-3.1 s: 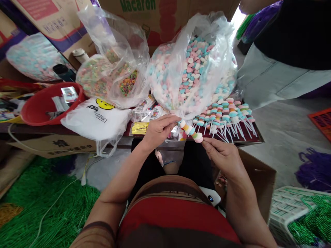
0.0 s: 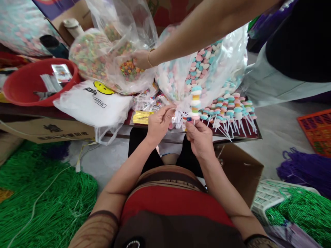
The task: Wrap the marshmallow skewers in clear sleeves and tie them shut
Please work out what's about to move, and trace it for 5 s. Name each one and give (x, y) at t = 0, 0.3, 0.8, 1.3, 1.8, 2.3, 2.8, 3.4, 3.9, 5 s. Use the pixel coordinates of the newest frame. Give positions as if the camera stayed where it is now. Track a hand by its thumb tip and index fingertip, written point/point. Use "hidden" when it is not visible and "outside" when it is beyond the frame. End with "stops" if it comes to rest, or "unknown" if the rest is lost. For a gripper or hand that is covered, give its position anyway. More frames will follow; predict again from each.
marshmallow skewer with blue tip: (195, 102) (205, 106) (205, 108) (203, 121) (209, 120) (204, 124) (203, 125) (196, 129) (195, 120) (182, 116)
clear printed sleeve: (179, 117) (179, 122) (175, 118) (173, 120) (176, 122) (176, 122) (178, 123) (180, 126) (177, 112) (179, 105)
left hand: (177, 110)/(175, 109) (179, 123)/(171, 126) (163, 114)/(165, 123) (160, 116)/(162, 121) (165, 116)/(167, 121) (167, 115)/(169, 122) (170, 116)/(170, 123) (179, 120)/(177, 127) (159, 107)/(181, 118) (186, 96)/(186, 101)
right hand: (189, 121)/(190, 126) (189, 120)/(191, 126) (201, 126)/(196, 126) (218, 132)/(213, 128) (224, 130)/(222, 129) (222, 130)/(220, 130) (219, 131)/(218, 129) (217, 131)/(212, 131) (210, 131)/(208, 131) (191, 131)/(187, 130)

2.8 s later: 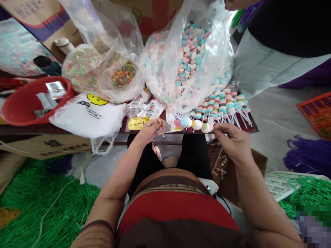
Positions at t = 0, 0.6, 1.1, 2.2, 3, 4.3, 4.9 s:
marshmallow skewer with blue tip: (196, 125) (190, 129) (187, 122) (174, 119) (167, 114) (155, 104) (172, 95)
clear printed sleeve: (170, 126) (173, 129) (165, 116) (165, 110) (164, 110) (155, 104) (172, 95)
left hand: (161, 120)/(164, 127) (171, 123)/(171, 130) (145, 115)/(171, 121) (168, 102)/(173, 105) (154, 122)/(153, 98) unknown
right hand: (212, 129)/(211, 128) (210, 130)/(205, 130) (203, 130)/(201, 130) (184, 133)/(181, 132) (172, 127)/(170, 131) (170, 129)/(171, 137) (178, 129)/(175, 135)

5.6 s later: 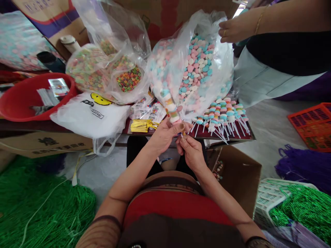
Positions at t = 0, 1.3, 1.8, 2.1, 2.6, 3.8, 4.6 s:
marshmallow skewer with blue tip: (170, 107) (200, 134) (158, 117) (138, 114) (141, 113) (146, 108) (156, 107)
clear printed sleeve: (170, 107) (200, 134) (158, 117) (138, 113) (140, 112) (146, 107) (155, 106)
left hand: (184, 121)/(187, 114) (194, 149)/(189, 157) (158, 128)/(159, 136) (142, 121)/(144, 129) (144, 121)/(148, 127) (151, 116)/(154, 122) (160, 118)/(159, 123)
right hand: (181, 137)/(176, 143) (189, 144)/(188, 134) (165, 128)/(163, 125) (162, 125)/(161, 126) (166, 118)/(165, 120) (167, 119)/(166, 120) (162, 119)/(163, 121)

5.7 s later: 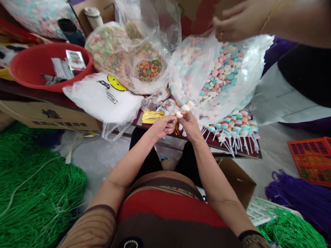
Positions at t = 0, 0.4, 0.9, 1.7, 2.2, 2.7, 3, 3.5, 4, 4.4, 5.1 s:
marshmallow skewer with blue tip: (186, 108) (184, 102) (184, 101) (179, 99) (170, 126) (179, 125) (179, 101) (206, 162) (232, 190) hidden hidden
clear printed sleeve: (186, 107) (185, 101) (185, 101) (180, 99) (170, 126) (179, 125) (179, 101) (206, 162) (232, 190) hidden hidden
gold twist tie: (176, 118) (179, 113) (177, 112) (177, 110) (180, 111) (179, 116) (177, 119) (207, 149) (233, 180) hidden hidden
left hand: (176, 118)/(173, 123) (178, 112)/(177, 119) (177, 106)/(175, 113) (177, 107)/(177, 111) (179, 105)/(177, 102) (160, 92)/(173, 124) (179, 102)/(175, 121) (195, 159)/(203, 166) (167, 128)/(172, 127) (173, 126)/(174, 122) (168, 106)/(167, 106)
right hand: (176, 115)/(175, 113) (178, 112)/(178, 116) (180, 111)/(178, 116) (179, 110)/(176, 112) (179, 114)/(181, 116) (182, 117)/(180, 120) (184, 118)/(178, 122) (218, 154)/(212, 154) (239, 176)/(243, 179) (208, 134)/(205, 134) (217, 131)/(222, 130)

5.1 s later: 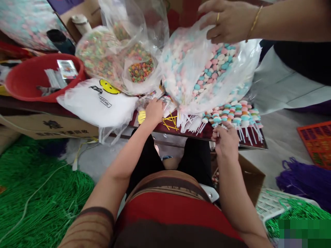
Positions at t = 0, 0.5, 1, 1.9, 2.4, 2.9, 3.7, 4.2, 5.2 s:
marshmallow skewer with pink tip: (217, 118) (217, 118) (220, 119) (196, 90) (209, 98) (204, 104) (213, 110) (218, 108) (189, 116)
clear printed sleeve: hidden (163, 104) (168, 105) (184, 109) (192, 113) (190, 126) (187, 125) (188, 127) (189, 135)
right hand: (216, 125)/(222, 123) (208, 127)/(208, 127) (205, 135)/(205, 134) (195, 100)/(194, 109) (195, 116)/(200, 123) (196, 122)/(198, 125) (197, 117)/(196, 128) (200, 127)/(198, 134) (190, 134)/(190, 133)

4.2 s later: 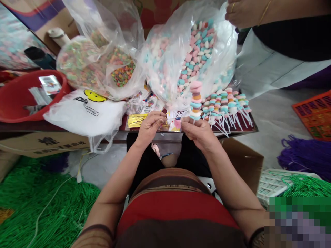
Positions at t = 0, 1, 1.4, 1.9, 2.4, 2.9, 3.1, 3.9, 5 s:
marshmallow skewer with pink tip: (195, 101) (173, 113) (179, 109) (185, 122) (190, 126) (192, 126) (190, 128) (184, 121) (171, 117)
clear printed sleeve: (173, 124) (177, 130) (173, 127) (162, 120) (165, 125) (167, 126) (169, 127) (173, 117) (164, 108)
left hand: (163, 121)/(166, 122) (171, 127)/(171, 128) (167, 122)/(165, 125) (154, 117)/(155, 120) (158, 120)/(158, 122) (159, 120)/(159, 122) (164, 120)/(163, 124) (166, 122)/(175, 114) (170, 117)/(172, 107)
right hand: (181, 122)/(184, 128) (177, 130)/(178, 129) (180, 124)/(180, 126) (203, 132)/(198, 136) (209, 131)/(205, 131) (214, 126)/(210, 127) (210, 128)/(208, 130) (197, 130)/(194, 132) (181, 133)/(176, 131)

